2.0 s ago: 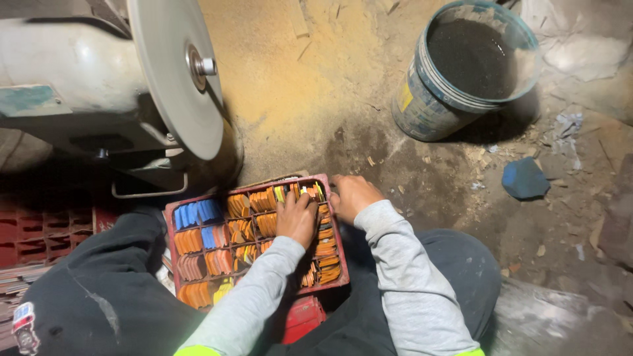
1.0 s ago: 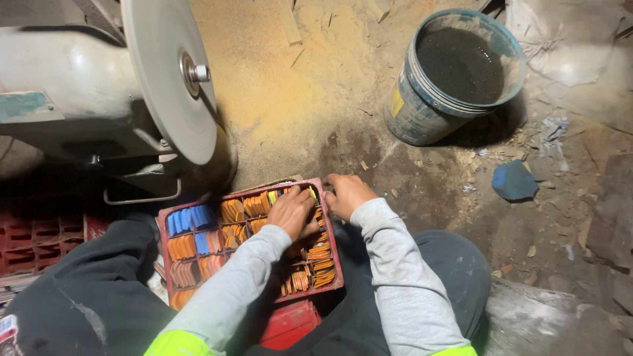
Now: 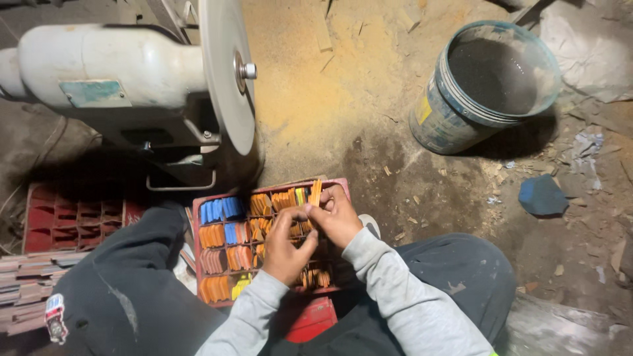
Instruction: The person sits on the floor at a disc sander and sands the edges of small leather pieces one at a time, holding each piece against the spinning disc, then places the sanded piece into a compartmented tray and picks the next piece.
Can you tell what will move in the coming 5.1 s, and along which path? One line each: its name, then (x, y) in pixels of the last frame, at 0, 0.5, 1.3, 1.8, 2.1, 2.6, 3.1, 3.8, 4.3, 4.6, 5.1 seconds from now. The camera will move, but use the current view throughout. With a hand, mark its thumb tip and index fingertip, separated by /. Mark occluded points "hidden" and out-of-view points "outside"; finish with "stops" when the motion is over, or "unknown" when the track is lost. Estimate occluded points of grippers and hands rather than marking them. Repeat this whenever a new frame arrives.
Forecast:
stack of curved orange leather pieces: (315, 194) (285, 225) (271, 209) (276, 214) (279, 217) (283, 220) stops
left hand: (312, 233)/(302, 219) (270, 206)/(278, 199) (247, 198)/(250, 190) (271, 201)/(274, 196) (272, 202)/(275, 196) (329, 223)/(330, 211) (327, 217)/(330, 217) (330, 217)/(329, 221) (328, 219)/(333, 209) (334, 225)/(332, 211) (327, 223)/(329, 209)
right hand: (307, 204)/(317, 196) (287, 245)/(294, 219) (290, 224)/(282, 213) (290, 230)/(283, 219) (286, 233)/(280, 221) (378, 172)/(385, 157) (358, 196)/(362, 174) (351, 203)/(355, 181) (353, 192)/(355, 179) (354, 191)/(357, 179) (349, 210)/(342, 202)

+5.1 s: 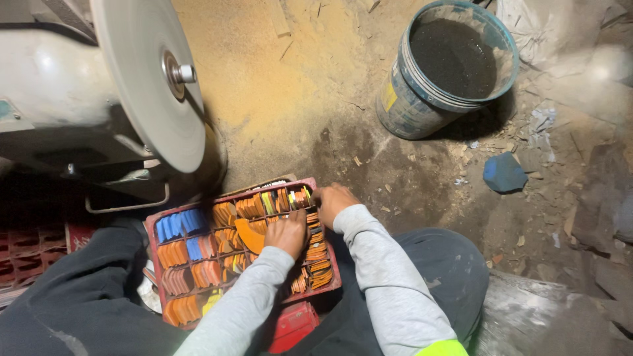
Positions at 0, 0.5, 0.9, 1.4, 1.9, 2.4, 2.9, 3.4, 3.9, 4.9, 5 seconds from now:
stack of curved orange leather pieces: hidden hidden hidden hidden hidden hidden (298, 204) (285, 202) (260, 227) (249, 225) (249, 225)
left hand: (300, 222)/(301, 207) (307, 224)/(308, 206) (305, 223)/(306, 208) (310, 223)/(305, 215) (311, 226)/(311, 211) (305, 226)/(310, 210) (289, 212)/(286, 193) (263, 227)/(270, 212) (249, 216)/(254, 202) (236, 209)/(236, 203) (239, 211)/(240, 205)
right hand: (321, 208)/(313, 199) (325, 195)/(325, 186) (317, 194)/(310, 203) (318, 197)/(310, 191) (333, 187)/(329, 181) (330, 181)/(326, 176) (319, 190)/(318, 207) (289, 219)/(296, 214) (264, 249)/(270, 228) (265, 241)/(256, 225) (266, 245)/(257, 227)

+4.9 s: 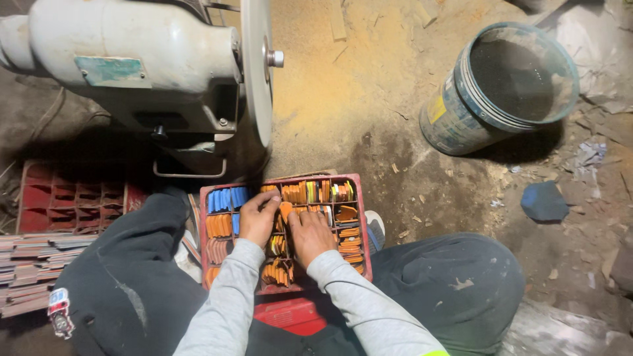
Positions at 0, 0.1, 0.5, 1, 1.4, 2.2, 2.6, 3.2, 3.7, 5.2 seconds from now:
stack of dark gray and orange leather pieces: hidden hidden hidden hidden hidden hidden hidden hidden (334, 180) (289, 211)
left hand: (278, 194)/(278, 188) (280, 196)/(280, 191) (311, 209)/(315, 201) (338, 214)/(341, 210) (344, 223)/(337, 218) (354, 212)/(352, 211) (356, 209)/(352, 210) (345, 206)/(343, 208) (331, 198)/(322, 182) (256, 185)/(258, 176)
right hand: (298, 230)/(292, 213) (298, 233)/(293, 215) (369, 168)/(379, 161) (367, 187)/(370, 175) (363, 188)/(367, 175) (363, 189)/(366, 176) (361, 185)/(366, 175) (360, 179)/(363, 172) (336, 176)/(341, 181) (300, 240)/(296, 213)

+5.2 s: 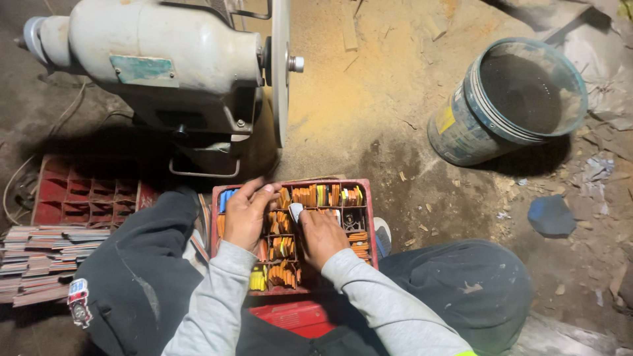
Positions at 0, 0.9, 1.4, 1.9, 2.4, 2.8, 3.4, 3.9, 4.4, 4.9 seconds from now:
stack of dark gray and orange leather pieces: (297, 214) (297, 215) (307, 225) stops
curved dark gray leather piece: hidden hidden (317, 181) (298, 174) (283, 148) (284, 148) (290, 164) (286, 150) (284, 171) (286, 156)
left hand: (267, 187)/(269, 177) (274, 190)/(280, 183) (299, 213)/(289, 190) (304, 202)/(297, 181) (285, 169)/(289, 161) (286, 166)/(288, 157) (294, 192)/(286, 175) (287, 165)/(289, 159) (290, 194)/(286, 183) (290, 181)/(287, 169)
right hand: (307, 243)/(304, 216) (306, 232)/(309, 212) (321, 199)/(329, 177) (304, 181)/(303, 159) (299, 156)/(288, 128) (297, 154)/(288, 127) (306, 172)/(297, 151) (295, 154)/(287, 126) (298, 182)/(283, 165) (301, 168)/(291, 143)

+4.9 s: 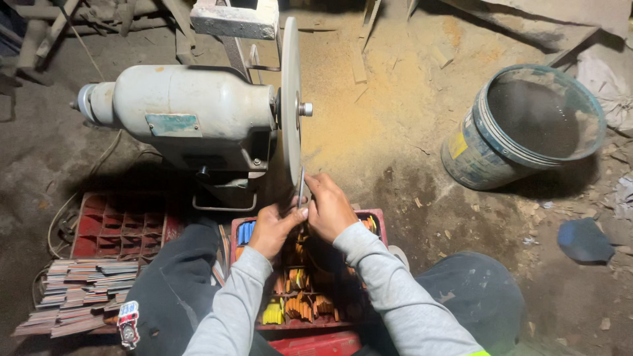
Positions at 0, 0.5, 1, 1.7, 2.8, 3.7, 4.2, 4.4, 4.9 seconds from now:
curved dark gray leather piece: (301, 188) (299, 185) (304, 219) (303, 186) (303, 200) (299, 190) (301, 189) (300, 182) (299, 203)
left hand: (305, 212)/(302, 200) (302, 198)/(305, 194) (314, 246)/(304, 235) (308, 208)/(310, 208) (306, 218)/(302, 212) (299, 207)/(300, 210) (305, 211)/(308, 210) (300, 196)/(301, 200) (303, 218)/(305, 217)
right hand: (315, 200)/(305, 176) (311, 188)/(300, 163) (315, 233)/(307, 211) (320, 187)/(310, 176) (322, 200)/(312, 194) (309, 199)/(300, 179) (316, 195)/(308, 180) (308, 189)/(301, 166) (309, 210)/(308, 201)

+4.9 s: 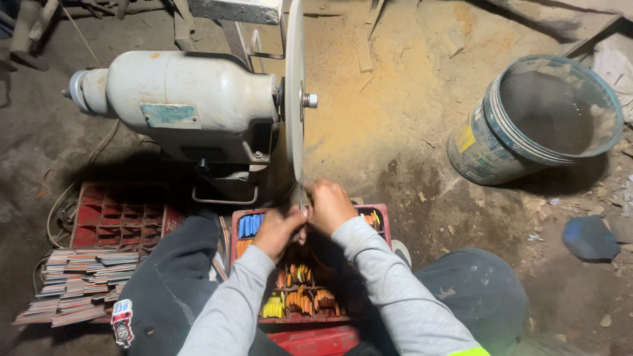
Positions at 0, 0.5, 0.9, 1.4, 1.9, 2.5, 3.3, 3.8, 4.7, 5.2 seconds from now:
curved dark gray leather piece: (301, 196) (303, 180) (304, 191) (314, 214) (312, 188) (301, 176) (301, 206) (317, 207) (302, 172) (301, 181)
left hand: (305, 211)/(306, 211) (305, 195)/(308, 196) (307, 209)/(305, 203) (302, 217)/(298, 199) (316, 216)/(309, 195) (305, 192)/(307, 185) (302, 230)/(290, 207) (314, 226)/(298, 216) (304, 188)/(305, 191) (302, 200)/(305, 202)
right hand: (311, 204)/(310, 194) (313, 184)/(307, 166) (319, 196)/(310, 185) (327, 205)/(324, 203) (317, 196)/(325, 190) (315, 181)/(304, 156) (325, 216)/(313, 206) (330, 205)/(322, 192) (318, 176)/(304, 151) (311, 190)/(303, 164)

